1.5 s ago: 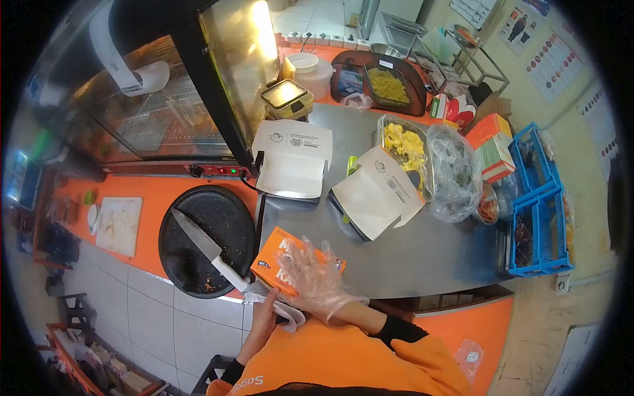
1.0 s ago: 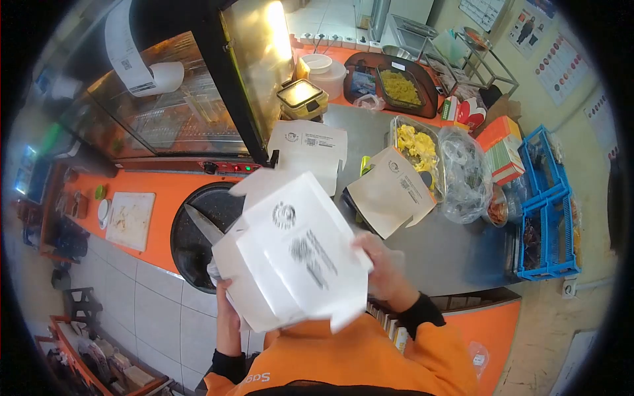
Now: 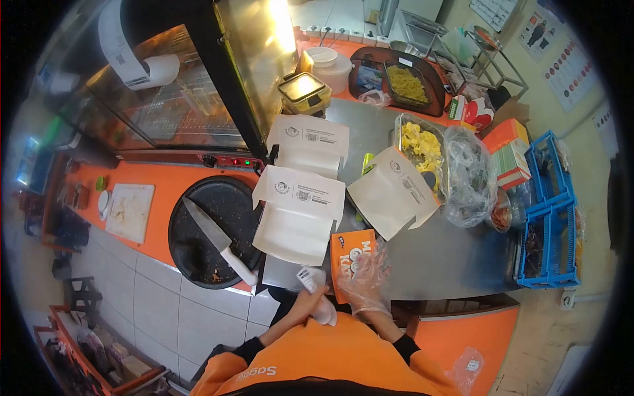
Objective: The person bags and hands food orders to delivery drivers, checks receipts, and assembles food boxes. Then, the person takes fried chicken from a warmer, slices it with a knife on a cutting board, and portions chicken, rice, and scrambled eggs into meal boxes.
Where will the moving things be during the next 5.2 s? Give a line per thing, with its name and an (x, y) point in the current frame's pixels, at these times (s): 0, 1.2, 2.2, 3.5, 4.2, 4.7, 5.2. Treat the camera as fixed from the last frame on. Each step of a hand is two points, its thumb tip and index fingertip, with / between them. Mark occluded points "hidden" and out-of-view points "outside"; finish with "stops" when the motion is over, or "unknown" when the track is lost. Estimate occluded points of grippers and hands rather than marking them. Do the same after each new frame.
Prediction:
orange meal box with white inside: (355, 265) hidden (376, 259) stops
white paper order receipt: (317, 295) (134, 309) (96, 238) (127, 212) (122, 209) (117, 224) (103, 228)
fried chicken cutlet: hidden hidden hidden hidden (100, 152) (137, 223) (137, 224)
fried chicken cutlet: hidden hidden hidden hidden (97, 142) (138, 209) (133, 207)
left hand: (323, 284)/(322, 276) (125, 312)/(134, 293) (96, 232)/(102, 231) (130, 213)/(129, 204) (127, 209)/(123, 205) (121, 225)/(119, 222) (109, 228)/(108, 223)
right hand: (345, 269)/(364, 249) (136, 309)/(128, 287) (109, 218)/(107, 216) (165, 38)/(172, 28) (106, 151)/(123, 135) (142, 210)/(151, 206) (129, 62)/(143, 52)

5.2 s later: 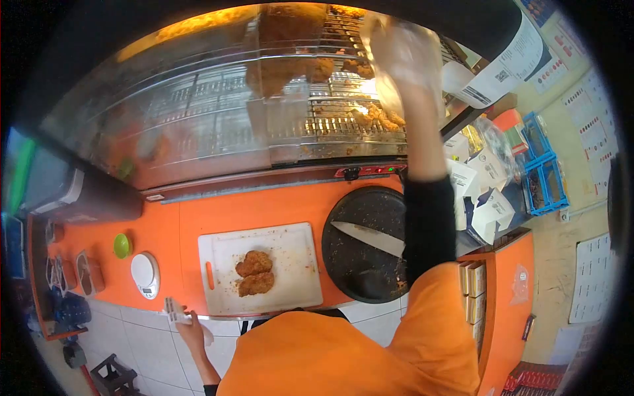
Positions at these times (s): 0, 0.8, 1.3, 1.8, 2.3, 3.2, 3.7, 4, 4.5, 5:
white paper order receipt: (180, 315) (195, 325) (195, 315) (169, 304) (162, 294) (172, 275) (181, 281) (187, 285) (170, 278) (146, 285)
large knife with white handle: (376, 240) (376, 240) (376, 240) (376, 240) (376, 240) (376, 240) (376, 240) (376, 240) (384, 243) (251, 269)
fried chicken cutlet: hidden hidden hidden (374, 184) (296, 256) (293, 244) stops
fried chicken cutlet: hidden hidden hidden (350, 189) (290, 280) stops
left hand: (192, 310)/(183, 304) (208, 320)/(201, 315) (208, 309)/(199, 304) (181, 302)/(175, 294) (176, 295)/(171, 287) (194, 277)/(178, 264) (209, 283)/(181, 270) (215, 285)/(188, 268) (185, 285)/(176, 272) (159, 290)/(151, 276)
right hand: (374, 29)/(389, 28) outside (404, 19)/(408, 20) (372, 226)/(379, 197) (301, 270)/(309, 251) (253, 265)/(242, 258) (257, 277)/(246, 270) (269, 290)/(257, 283) (406, 260)/(408, 245) (281, 291)/(284, 285)

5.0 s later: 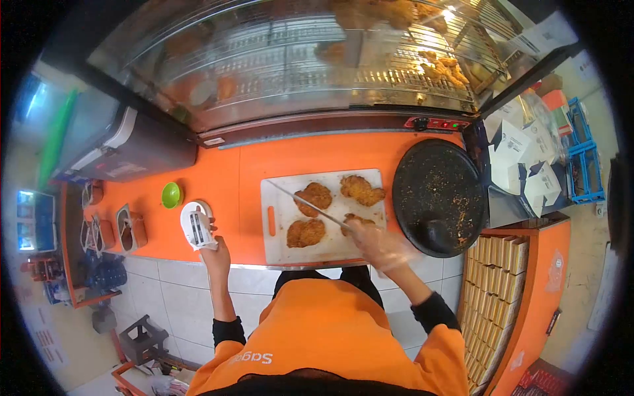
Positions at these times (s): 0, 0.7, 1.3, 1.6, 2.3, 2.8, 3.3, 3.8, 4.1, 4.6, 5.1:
white paper order receipt: (201, 230) (296, 193) (282, 197) (286, 192) (296, 176) (306, 162) (328, 161) (311, 158) (312, 159) (317, 160) (317, 153)
large knife with white handle: (322, 212) (316, 241) (309, 244) (312, 240) (324, 229) (332, 220) (329, 208) (326, 210) (323, 211) (328, 215) (335, 209)
left hand: (215, 235)/(209, 220) (298, 198)/(300, 167) (285, 202)/(287, 172) (288, 195)/(291, 170) (299, 178)/(297, 152) (314, 166)/(315, 140) (330, 164)/(342, 149) (316, 161)/(325, 145) (316, 162)/(325, 144) (320, 161)/(330, 145) (320, 156)/(329, 143)
right hand: (357, 233)/(359, 226) (321, 255)/(324, 249) (311, 254)/(315, 252) (313, 252)/(318, 250) (328, 242)/(332, 237) (339, 233)/(343, 230) (338, 228)/(339, 225) (337, 224)/(337, 222) (337, 227)/(338, 223) (338, 230)/(340, 224) (340, 218)/(341, 221)

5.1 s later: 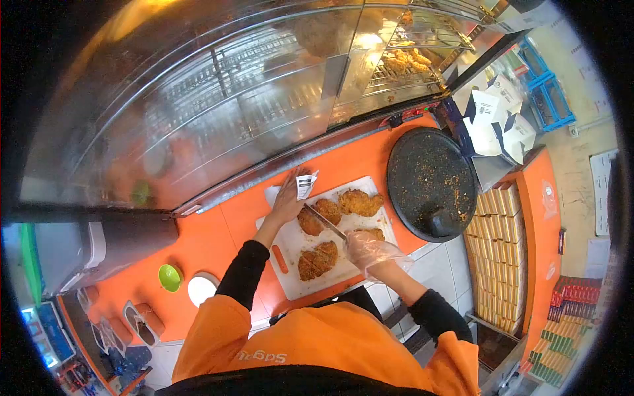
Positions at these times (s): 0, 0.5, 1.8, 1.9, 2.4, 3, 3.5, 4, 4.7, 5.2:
white paper order receipt: (303, 186) (299, 196) (336, 186) (330, 186) (340, 182) (371, 177) (369, 172) (355, 176) (348, 174) (375, 169)
large knife with white handle: (334, 229) (327, 240) (337, 236) (337, 234) (350, 244) (372, 220) (372, 219) (362, 218) (356, 223) (376, 215)
fried chicken cutlet: (369, 237) (369, 237) (369, 237) (369, 237) (349, 256) (360, 250) stops
left hand: (308, 188)/(312, 171) (304, 194)/(309, 175) (337, 188)/(346, 171) (334, 187)/(340, 169) (352, 178)/(358, 149) (363, 180)/(379, 164) (366, 174)/(380, 157) (353, 176)/(365, 156) (347, 176)/(357, 158) (372, 171)/(385, 155)
right hand: (346, 239)/(346, 240) (344, 252)/(343, 243) (342, 252)/(345, 246) (343, 253)/(346, 248) (363, 258)/(365, 248) (379, 240)/(380, 232) (381, 238)/(382, 230) (374, 243)/(374, 228) (365, 237)/(365, 230) (384, 235)/(383, 228)

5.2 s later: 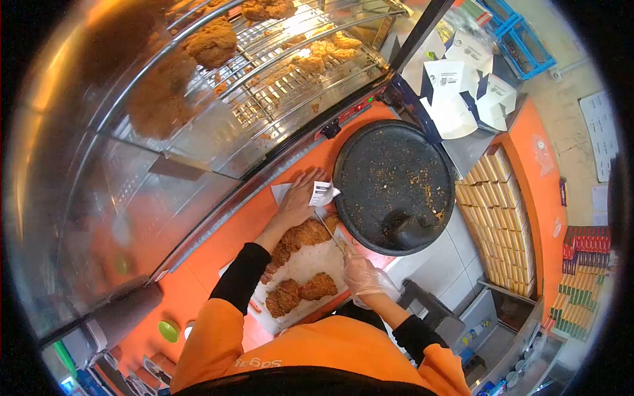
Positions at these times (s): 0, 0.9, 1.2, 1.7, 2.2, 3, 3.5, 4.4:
white paper order receipt: (320, 193) (193, 324) (197, 357) (200, 356) (209, 342) (305, 282) (249, 376) outside
large knife with white handle: (335, 240) (372, 191) (371, 198) stops
fried chicken cutlet: (283, 298) (283, 298) (283, 298) (287, 298) (284, 309) (350, 313) (492, 295) hidden
left hand: (317, 196)/(328, 173) (198, 321)/(182, 305) (206, 352)/(186, 338) (213, 353)/(197, 340) (222, 345)/(208, 332) (269, 276)/(316, 247) (234, 389)/(232, 339) outside
right hand: (348, 260)/(346, 251) (369, 236)/(376, 217) (278, 321)/(275, 302) (290, 312)/(274, 296) (274, 307)/(265, 297) (440, 108)/(451, 104) (328, 372)/(323, 362) outside/(118, 395)

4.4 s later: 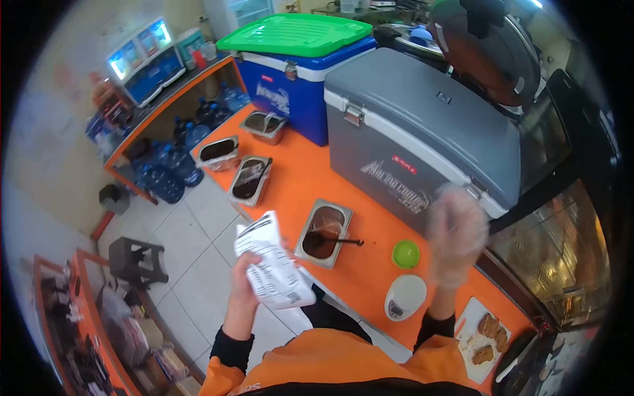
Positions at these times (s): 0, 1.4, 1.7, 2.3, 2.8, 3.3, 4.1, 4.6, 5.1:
white paper order receipt: (271, 261) outside outside outside outside (353, 38) (484, 314) (535, 367) (551, 364)
grey cooler lid: (431, 114) (454, 42) (458, 42) (461, 41) (456, 38) (466, 101) (540, 206) hidden hidden
rice portion wrapped in white paper: hidden (473, 137) (473, 137) (471, 135) (459, 138) (525, 272) (538, 392) (545, 366) hidden
rice portion wrapped in white paper: hidden hidden hidden (472, 152) (453, 143) (508, 251) (532, 389) (538, 367) (547, 370)
left hand: (258, 259)/(280, 226) (401, 1)/outside outside outside outside (360, 49)/(367, 26) (489, 316)/(489, 305) (546, 356)/(541, 359) (547, 370)/(556, 362)
right hand: (433, 222)/(442, 208) (446, 123)/(450, 131) (476, 155)/(480, 159) (475, 121)/(474, 135) (456, 125)/(458, 135) (533, 272)/(529, 261) (543, 392)/(541, 389) (549, 365)/(546, 363) unknown

